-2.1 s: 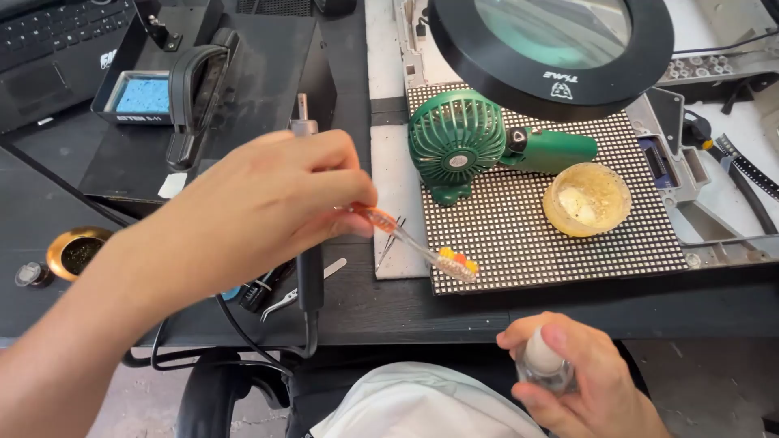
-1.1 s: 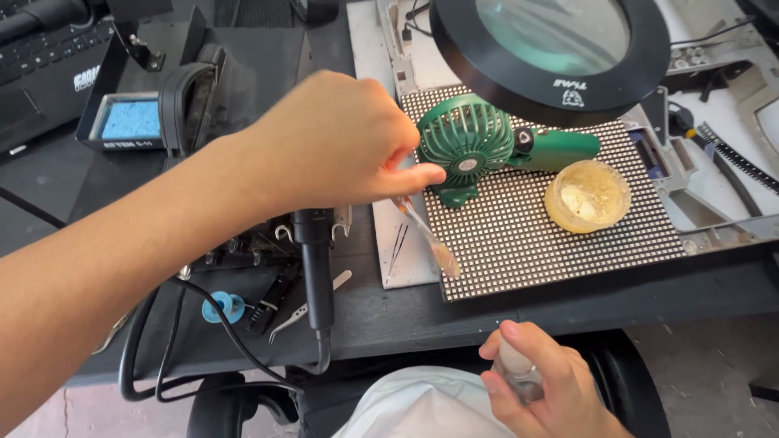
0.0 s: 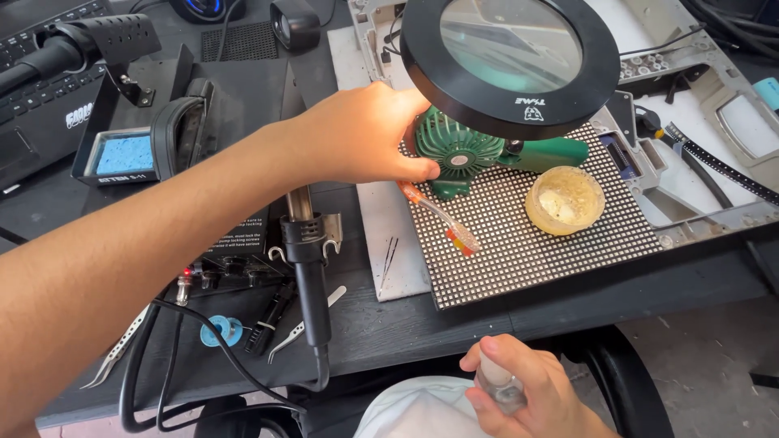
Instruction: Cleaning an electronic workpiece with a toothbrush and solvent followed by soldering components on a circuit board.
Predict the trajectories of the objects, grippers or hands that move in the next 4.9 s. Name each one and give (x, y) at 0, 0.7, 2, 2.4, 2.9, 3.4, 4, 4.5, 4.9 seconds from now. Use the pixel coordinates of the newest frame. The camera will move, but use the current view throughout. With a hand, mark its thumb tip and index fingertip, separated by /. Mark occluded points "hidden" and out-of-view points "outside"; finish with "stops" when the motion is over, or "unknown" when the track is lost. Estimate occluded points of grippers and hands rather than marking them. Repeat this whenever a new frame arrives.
clear and orange toothbrush: (411, 193) (383, 200) (396, 224) (399, 222) (403, 228) (411, 231) (413, 238) (409, 225) (415, 244)
small clear spray bottle: (502, 383) (501, 367) (473, 363) (480, 356) (503, 350) (508, 350) (509, 345) stops
left hand: (430, 170)/(426, 139) (386, 164)/(355, 163) (399, 188)/(379, 187) (394, 183)/(378, 184) (399, 183)/(381, 189) (410, 186)/(393, 193) (415, 191)/(397, 196) (407, 175)/(391, 181) (414, 196)/(396, 201)
right hand: (472, 390)/(490, 343) (474, 369)/(487, 323) (455, 356)/(453, 314) (461, 352)/(467, 314) (478, 348)/(499, 313) (482, 346)/(504, 316) (485, 341)/(503, 312) stops

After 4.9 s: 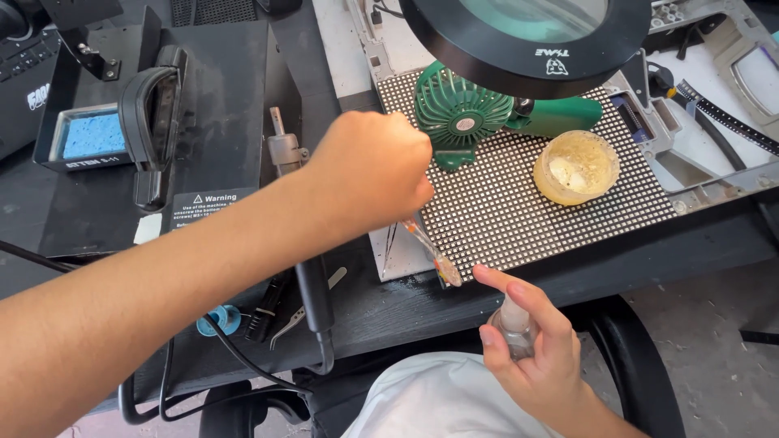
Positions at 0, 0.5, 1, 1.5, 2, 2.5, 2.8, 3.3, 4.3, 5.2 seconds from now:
clear and orange toothbrush: (410, 226) (407, 218) (408, 213) (414, 223) (416, 227) (413, 212) (408, 213) (399, 217) (362, 312) (352, 325)
small clear spray bottle: (516, 328) (515, 328) (516, 327) (516, 327) (515, 329) (515, 330) (517, 330) (525, 329) (476, 322) (478, 332)
left hand: (407, 174)/(387, 180) (405, 160)/(383, 171) (407, 156)/(387, 169) (415, 166)/(392, 175) (416, 174)/(392, 184) (411, 154)/(387, 166) (401, 155)/(376, 170) (425, 153)/(346, 194) (364, 311)/(329, 339) (337, 333)/(315, 323)
right hand: (490, 327)/(510, 294) (488, 325)/(512, 294) (489, 326)/(513, 292) (487, 326)/(511, 292) (487, 328)/(510, 294) (487, 328)/(512, 293) (489, 329)/(512, 295) (496, 335)/(520, 297) (456, 325)/(439, 276) (459, 329)/(443, 291)

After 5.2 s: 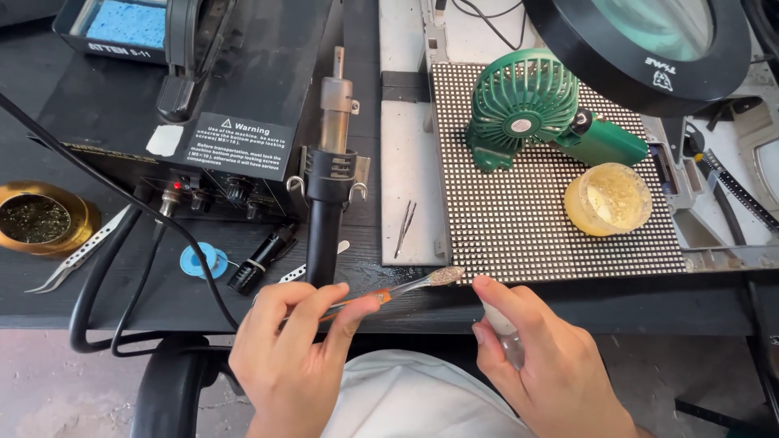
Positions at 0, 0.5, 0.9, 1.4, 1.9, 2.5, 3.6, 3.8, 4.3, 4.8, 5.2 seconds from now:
clear and orange toothbrush: (382, 297) (389, 300) (404, 292) (412, 280) (416, 272) (411, 274) (434, 285) (433, 290) (434, 283) (437, 297) (435, 288)
small clear spray bottle: (508, 335) (552, 333) (572, 327) (578, 324) stops
left hand: (366, 301)/(342, 286) (380, 300)/(351, 299) (388, 284)/(368, 289) (399, 267)/(378, 276) (405, 259)/(384, 267) (397, 258)/(380, 270) (424, 268)/(399, 281) (422, 270)/(398, 287) (428, 264)/(396, 281) (428, 275)/(399, 292) (425, 268)/(396, 284)
right hand: (483, 329)/(483, 285) (520, 332)/(543, 284) (538, 328)/(558, 278) (540, 326)/(563, 276) stops

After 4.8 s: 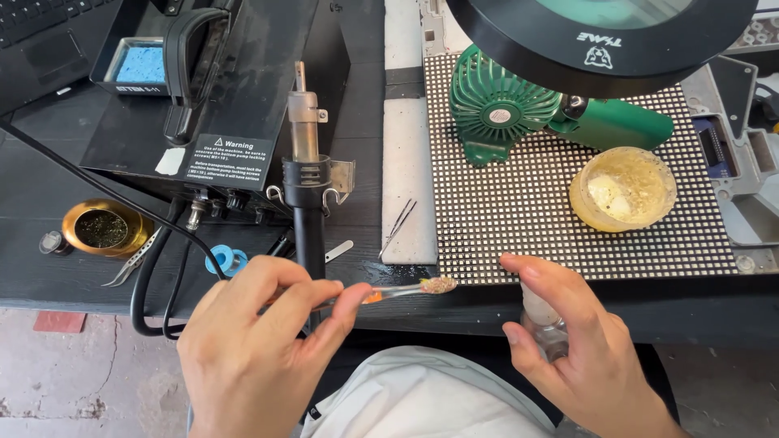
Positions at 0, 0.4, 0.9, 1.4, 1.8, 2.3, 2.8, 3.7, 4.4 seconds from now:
clear and orange toothbrush: (372, 296) (372, 287) (366, 287) (370, 274) (367, 281) (374, 279) (368, 271) (371, 300) (364, 294)
left hand: (362, 274)/(333, 291) (361, 267)/(331, 283) (356, 265)/(327, 285) (360, 258)/(331, 274) (352, 269)/(332, 277) (360, 265)/(340, 273) (356, 256)/(336, 268) (361, 285)/(335, 293) (348, 276)/(328, 288)

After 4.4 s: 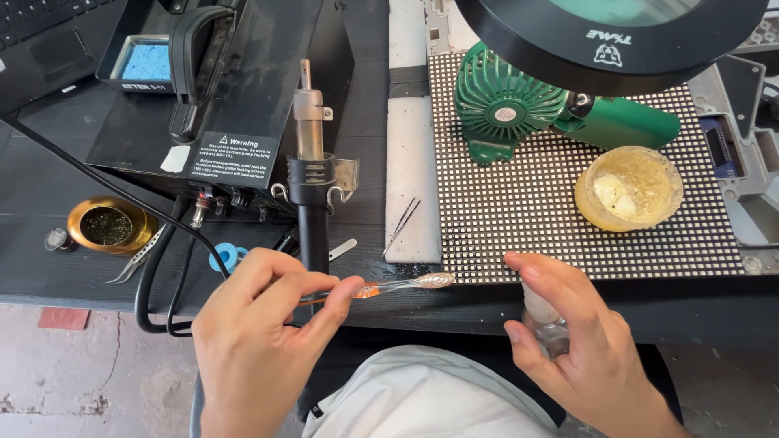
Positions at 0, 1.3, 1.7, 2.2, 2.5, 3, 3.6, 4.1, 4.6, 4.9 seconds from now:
clear and orange toothbrush: (369, 291) (354, 289) (377, 322) (361, 324) (369, 337) (378, 336) (410, 340) (424, 328) (420, 321) (417, 340)
small clear spray bottle: (547, 325) (545, 325) (521, 350) (464, 346) (428, 338) (483, 336) (475, 314) (490, 316) stops
left hand: (353, 273)/(333, 285) (335, 281)/(315, 286) (338, 340)/(352, 309) (343, 358)/(358, 311) (361, 369)/(359, 323) (366, 363)/(369, 318) (407, 370)/(407, 309) (426, 364)/(415, 294) (423, 351)/(414, 285) (413, 372)/(413, 307)
right hand: (512, 323)/(527, 273) (510, 323)/(524, 273) (493, 357)/(513, 317) (456, 345)/(440, 304) (429, 326)/(396, 284) (463, 332)/(463, 300) (458, 316)/(458, 268) (469, 320)/(469, 270) stops

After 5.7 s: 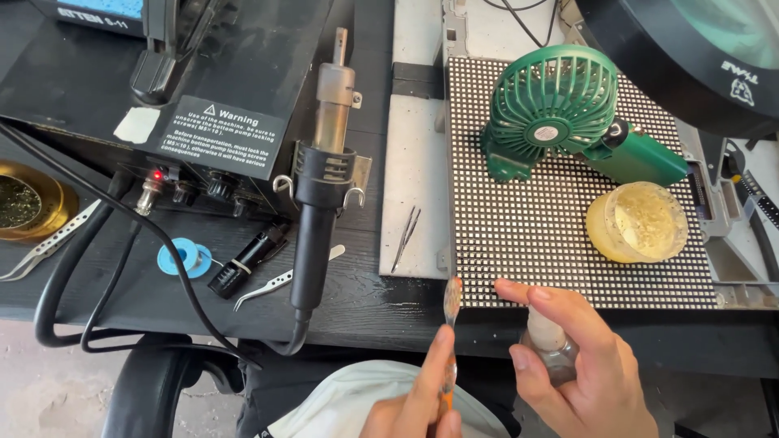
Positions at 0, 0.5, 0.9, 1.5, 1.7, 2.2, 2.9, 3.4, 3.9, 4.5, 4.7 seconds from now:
clear and orange toothbrush: (449, 369) (449, 348) (449, 346) (449, 376) (451, 339) (452, 348) (400, 348) (351, 318) (383, 286) (406, 292) (392, 294)
small clear spray bottle: (551, 346) (551, 345) (553, 345) (556, 344) (558, 343) (561, 344) (566, 349) (564, 349) (582, 340) stops
left hand: (451, 407)/(448, 334) (452, 387)/(443, 307) (453, 384)/(441, 305) (447, 407)/(447, 340) (453, 380)/(444, 297) (452, 388)/(447, 305) (404, 396)/(384, 304) (300, 332)/(348, 293) (351, 235)/(331, 283) (361, 254)/(361, 301) (336, 256)/(341, 305)
right hand: (518, 347)/(537, 296) (519, 347)/(533, 294) (519, 349)/(534, 296) (524, 349)/(538, 296) (523, 346)/(538, 293) (526, 348)/(542, 295) (533, 351)/(547, 298) (528, 353)/(545, 298) (554, 347)/(565, 293) (552, 350)/(563, 298) (553, 353)/(560, 298)

